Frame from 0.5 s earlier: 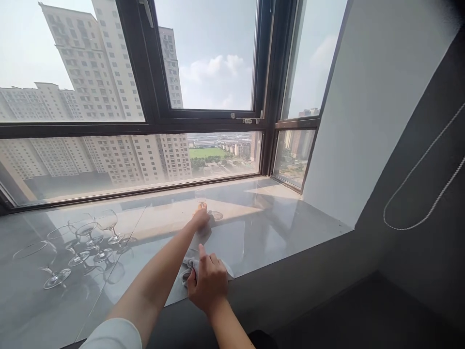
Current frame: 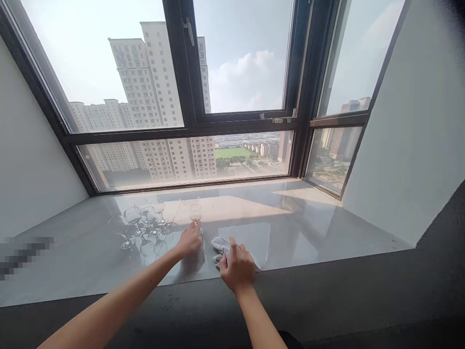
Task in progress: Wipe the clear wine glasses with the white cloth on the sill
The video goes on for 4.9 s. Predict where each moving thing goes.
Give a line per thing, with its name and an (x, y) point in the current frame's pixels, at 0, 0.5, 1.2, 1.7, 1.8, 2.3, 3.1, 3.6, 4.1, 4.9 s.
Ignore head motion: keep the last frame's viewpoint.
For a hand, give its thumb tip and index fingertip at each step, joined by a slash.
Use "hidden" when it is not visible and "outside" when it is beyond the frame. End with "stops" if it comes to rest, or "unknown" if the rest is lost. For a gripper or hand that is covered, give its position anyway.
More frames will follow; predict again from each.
clear wine glass: (195, 216) (140, 234) (132, 243) (131, 242) (131, 241) (131, 246) (135, 248) (164, 250) stops
left hand: (198, 237)/(201, 222) (148, 254)/(152, 239) (153, 249)/(151, 243) (153, 251)/(153, 248) (154, 251)/(154, 248) (154, 253)/(155, 247) (152, 257)/(157, 257) (182, 261)/(185, 258) stops

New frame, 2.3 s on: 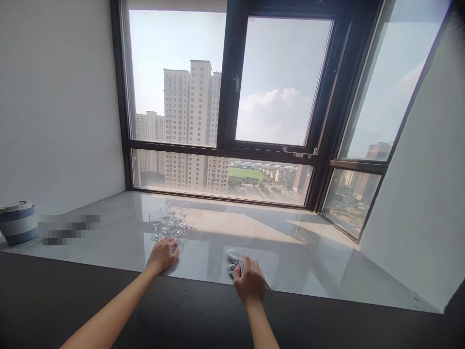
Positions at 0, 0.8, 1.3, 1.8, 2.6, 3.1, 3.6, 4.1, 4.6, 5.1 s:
white cloth: (235, 264) (236, 261) (235, 263) (235, 263) (235, 263) (239, 253) (200, 227) (194, 233) (205, 231) (204, 230)
clear wine glass: (169, 235) (174, 237) (197, 243) (196, 244) (196, 243) (194, 241) (193, 241) (191, 244) stops
left hand: (177, 248)/(177, 244) (176, 250)/(179, 252) (200, 260)/(203, 259) (198, 259)/(200, 260) (198, 260)/(200, 260) (196, 260)/(199, 260) (196, 261)/(199, 261) (196, 263)/(200, 259) (196, 263)/(200, 260) (204, 263)/(204, 252)
right hand: (241, 265)/(242, 257) (242, 264)/(244, 255) (242, 265)/(244, 256) (242, 265)/(245, 257) (242, 265)/(245, 257) (244, 252)/(248, 246) (205, 225)/(206, 211) (193, 230)/(195, 212) (181, 231)/(188, 214) (175, 234)/(185, 223)

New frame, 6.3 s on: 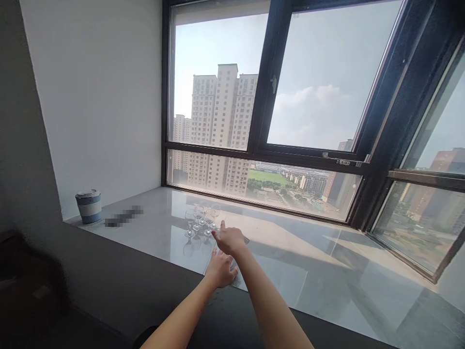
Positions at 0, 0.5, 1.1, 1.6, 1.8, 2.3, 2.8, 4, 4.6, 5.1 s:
white cloth: (236, 238) (232, 236) (229, 240) (233, 235) (232, 230) (241, 235) (222, 246) (289, 274) (293, 282) (302, 280)
clear wine glass: (226, 250) (226, 250) (229, 250) (230, 250) (230, 251) (220, 239) (216, 240) (223, 238) (233, 233) (268, 229)
left hand: (237, 268)/(237, 255) (236, 265)/(238, 251) (237, 272)/(241, 259) (236, 272)/(241, 259) (235, 275)/(240, 257) (222, 246)/(226, 238) (212, 238)/(222, 235) (227, 246)/(227, 241) (243, 254)/(244, 248) (275, 248)/(271, 238)
right hand: (213, 231)/(223, 221) (208, 235)/(215, 219) (216, 234)/(220, 221) (230, 225)/(230, 217) (236, 216)/(233, 212) (245, 225)/(245, 222) (223, 239)/(224, 234) (298, 278)/(293, 252) (288, 279)/(291, 256) (299, 283)/(304, 253)

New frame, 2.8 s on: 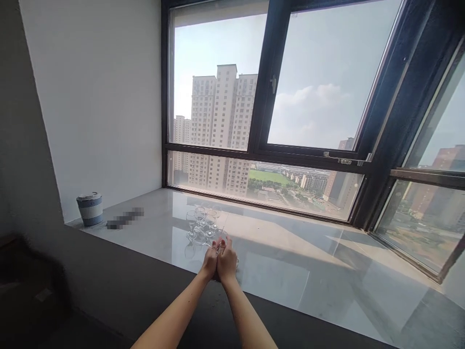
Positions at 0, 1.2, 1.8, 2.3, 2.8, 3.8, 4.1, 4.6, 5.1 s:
white cloth: (224, 248) (292, 276) (296, 285) (306, 283) (308, 284) (304, 285) stops
clear wine glass: (217, 242) (224, 240) (233, 235) (269, 231) (280, 230) (284, 234) stops
clear wine glass: hidden hidden hidden hidden hidden (211, 224) (211, 224) (210, 221) (224, 232)
left hand: (214, 240)/(223, 237) (229, 248)/(229, 243) (245, 256)/(245, 249) (278, 250)/(273, 239) (292, 246)/(286, 242) (270, 255)/(266, 253) (221, 241)/(217, 245) (213, 228)/(209, 226) (224, 239)/(224, 239)
right hand: (224, 241)/(226, 235) (301, 280)/(296, 254) (291, 281)/(293, 258) (302, 286)/(307, 255) (302, 286)/(302, 257) (302, 285)/(299, 264) stops

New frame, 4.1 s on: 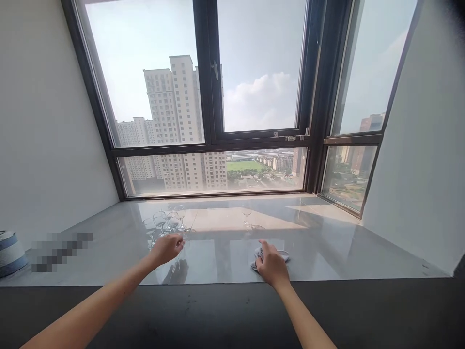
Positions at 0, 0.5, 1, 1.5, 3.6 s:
white cloth: (264, 259) (265, 257) (265, 257) (265, 256) (193, 240)
clear wine glass: (171, 229) (172, 225) (187, 232) (209, 244) (207, 246)
left hand: (184, 242)/(182, 247) (178, 231)/(174, 230) (191, 238)/(190, 238) (210, 251)/(210, 255) (212, 255)/(210, 261)
right hand: (263, 257)/(260, 242) (263, 256)/(260, 242) (264, 256)/(260, 243) (264, 256)/(260, 244) (202, 231)/(204, 207)

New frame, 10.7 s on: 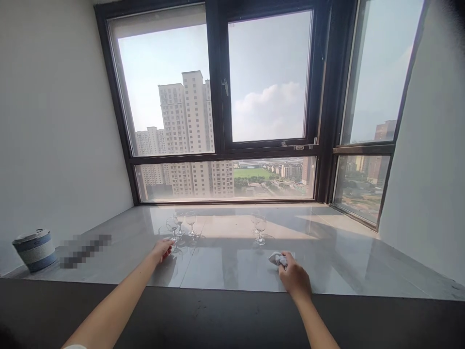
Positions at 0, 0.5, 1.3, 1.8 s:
clear wine glass: (170, 236) (207, 247) (209, 251) (208, 251)
left hand: (178, 240)/(172, 243) (213, 251)/(207, 260) (215, 255)/(210, 262) (215, 255)/(211, 262)

